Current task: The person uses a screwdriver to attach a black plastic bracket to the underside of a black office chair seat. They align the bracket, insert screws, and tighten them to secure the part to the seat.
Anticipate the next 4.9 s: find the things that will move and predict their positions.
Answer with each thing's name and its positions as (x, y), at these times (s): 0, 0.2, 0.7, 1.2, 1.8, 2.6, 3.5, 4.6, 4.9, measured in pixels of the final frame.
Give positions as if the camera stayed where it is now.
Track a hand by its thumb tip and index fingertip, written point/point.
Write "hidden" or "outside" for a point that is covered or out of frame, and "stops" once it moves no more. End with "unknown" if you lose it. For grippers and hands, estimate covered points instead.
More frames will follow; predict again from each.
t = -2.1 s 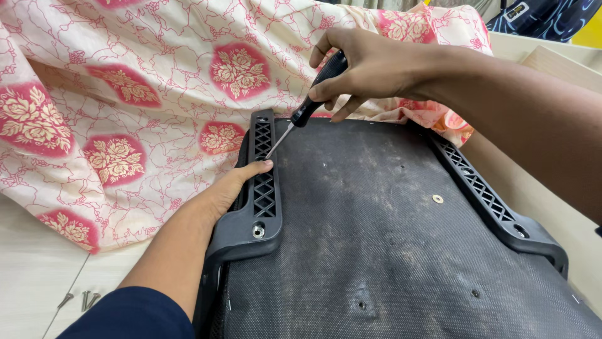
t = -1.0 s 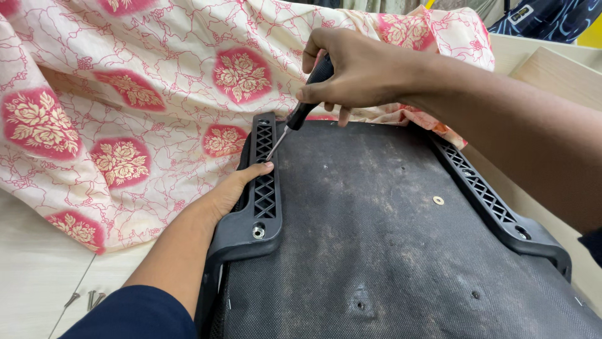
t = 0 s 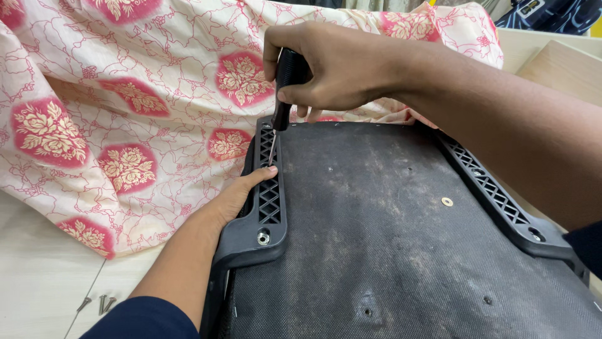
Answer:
black-handled screwdriver: (283, 108) (282, 108) (282, 113) (285, 110) (276, 111) (276, 109) (295, 106) (268, 118) (262, 122)
right hand: (284, 95)/(277, 75) (279, 95)/(276, 74) (279, 99)/(278, 77) (279, 91)/(288, 76) (277, 91)/(276, 71) (265, 88)/(268, 68) (289, 85)/(300, 69) (253, 109)/(253, 78) (250, 105)/(251, 85)

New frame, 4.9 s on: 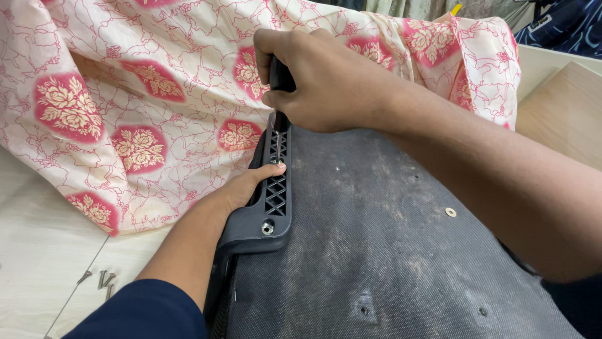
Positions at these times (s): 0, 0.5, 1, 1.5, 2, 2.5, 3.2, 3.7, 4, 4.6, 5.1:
black-handled screwdriver: (282, 113) (282, 113) (294, 106) (295, 104) (288, 103) (282, 97) (261, 122) (259, 123) (271, 120) stops
left hand: (283, 167)/(285, 179) (282, 169)/(284, 178) (278, 167)/(279, 179) (275, 188)/(277, 208) (273, 188)/(276, 200) (270, 189)/(273, 201) (266, 170)/(271, 176) (273, 170)/(270, 180) (275, 173)/(272, 181) stops
right hand: (272, 96)/(274, 76) (268, 91)/(277, 70) (287, 85)/(301, 69) (298, 85)/(286, 52) (285, 85)/(288, 69) (277, 78)/(282, 59) (256, 110)/(254, 71) (263, 118)/(257, 83) (267, 104)/(267, 76) (272, 109)/(268, 80) (262, 110)/(263, 84)

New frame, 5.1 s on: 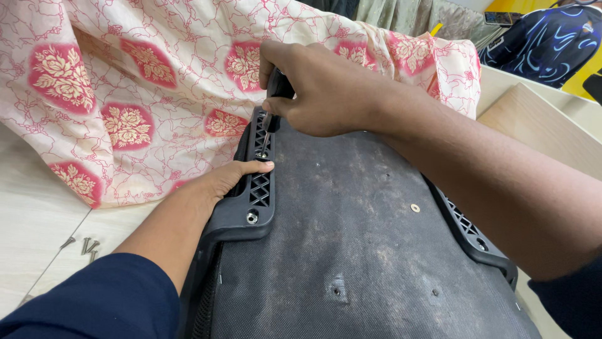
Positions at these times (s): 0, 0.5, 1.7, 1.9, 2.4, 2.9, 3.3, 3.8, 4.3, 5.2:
black-handled screwdriver: (273, 117) (271, 114) (282, 107) (278, 106) (282, 111) (287, 109) (286, 104) (278, 99) (261, 96) (256, 94)
right hand: (269, 108)/(272, 86) (256, 98)/(267, 66) (292, 115)/(276, 94) (289, 112)/(275, 95) (291, 113)/(281, 97) (289, 108)/(290, 93) (275, 73)/(297, 67) (272, 75)/(281, 65) (244, 75)/(252, 61) (235, 55)/(243, 48)

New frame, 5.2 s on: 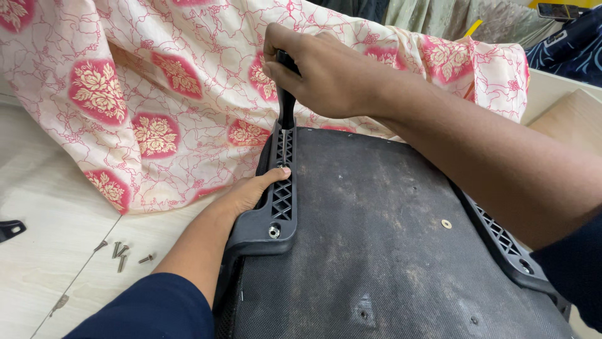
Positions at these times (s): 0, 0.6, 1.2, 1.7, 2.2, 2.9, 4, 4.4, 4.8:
black-handled screwdriver: (287, 108) (308, 107) (307, 108) (414, 140) (470, 242) (485, 267) outside outside outside
black office chair seat with armrests: (384, 247) (384, 247) (384, 247) (370, 236) (378, 249) (375, 269) outside outside outside
left hand: (287, 172)/(286, 184) (288, 171)/(285, 184) (286, 176)/(277, 191) (281, 174)/(284, 173) (283, 176)/(290, 182) (269, 207)/(270, 216) (243, 310)/(232, 300) outside outside
right hand: (269, 69)/(276, 62) (297, 64)/(311, 68) (294, 74)/(311, 68) (442, 93)/(434, 121) (479, 187)/(462, 197) (497, 206)/(472, 213) outside outside outside

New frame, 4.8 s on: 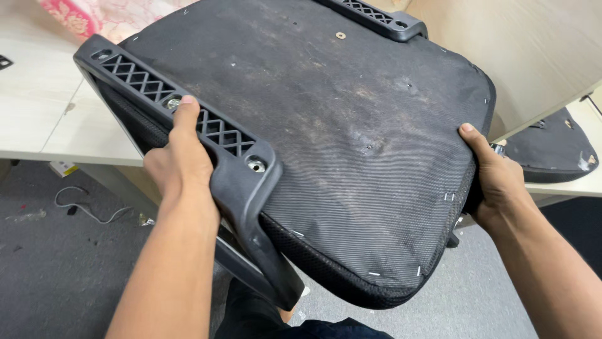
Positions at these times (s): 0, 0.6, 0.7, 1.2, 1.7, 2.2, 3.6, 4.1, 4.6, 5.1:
black-handled screwdriver: (480, 184) (457, 66) (448, 60) (437, 34) (430, 39) (450, 117) hidden (283, 196) (326, 179) (329, 187)
black office chair seat with armrests: (310, 113) (275, 66) (274, 62) (274, 44) (287, 57) (279, 46) (281, 55) (283, 39) (306, 42) (298, 50)
left hand: (190, 98)/(192, 124) (175, 71)/(195, 100) (187, 71)/(207, 96) (218, 59)/(226, 93) (256, 92)/(270, 117) (262, 93)/(269, 115) (275, 88)/(265, 140) (279, 112)/(285, 140) (302, 117)/(308, 154) (202, 50)/(201, 72)
right hand: (466, 126)/(460, 150) (425, 50)/(420, 69) (419, 44)/(417, 62) (409, 19)/(409, 35) (405, 28)/(409, 44) (434, 62)/(445, 79) (318, 112)/(281, 141) (321, 99)/(294, 120) (351, 93)/(338, 117) (362, 108)/(350, 134)

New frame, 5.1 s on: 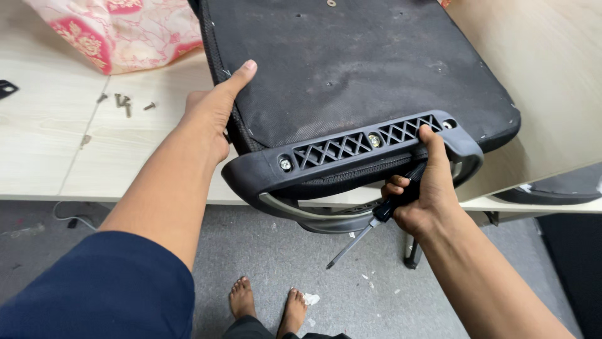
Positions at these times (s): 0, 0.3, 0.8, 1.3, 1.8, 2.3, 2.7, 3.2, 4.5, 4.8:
black-handled screwdriver: (386, 209) (389, 213) (425, 226) (432, 206) (448, 192) (446, 178) (442, 171) (438, 162) (435, 110) (430, 113)
black office chair seat with armrests: (343, 61) (342, 63) (342, 67) (323, 69) (341, 67) (336, 68) (321, 69) (300, 69) (282, 38) (285, 33)
left hand: (254, 68)/(243, 87) (267, 79)/(263, 99) (287, 96)/(275, 120) (296, 105)/(288, 137) (287, 93)/(265, 133) (275, 111)/(261, 121) (284, 117)/(258, 126) (281, 119)/(267, 146) (284, 89)/(281, 137) (290, 86)/(281, 142)
right hand: (424, 126)/(408, 153) (425, 130)/(412, 155) (451, 138)/(433, 163) (455, 113)/(425, 132) (462, 107)/(447, 136) (458, 98)/(448, 125) (452, 87)/(423, 109) (435, 74)/(408, 95) (397, 42)/(399, 87) (399, 45)/(400, 88)

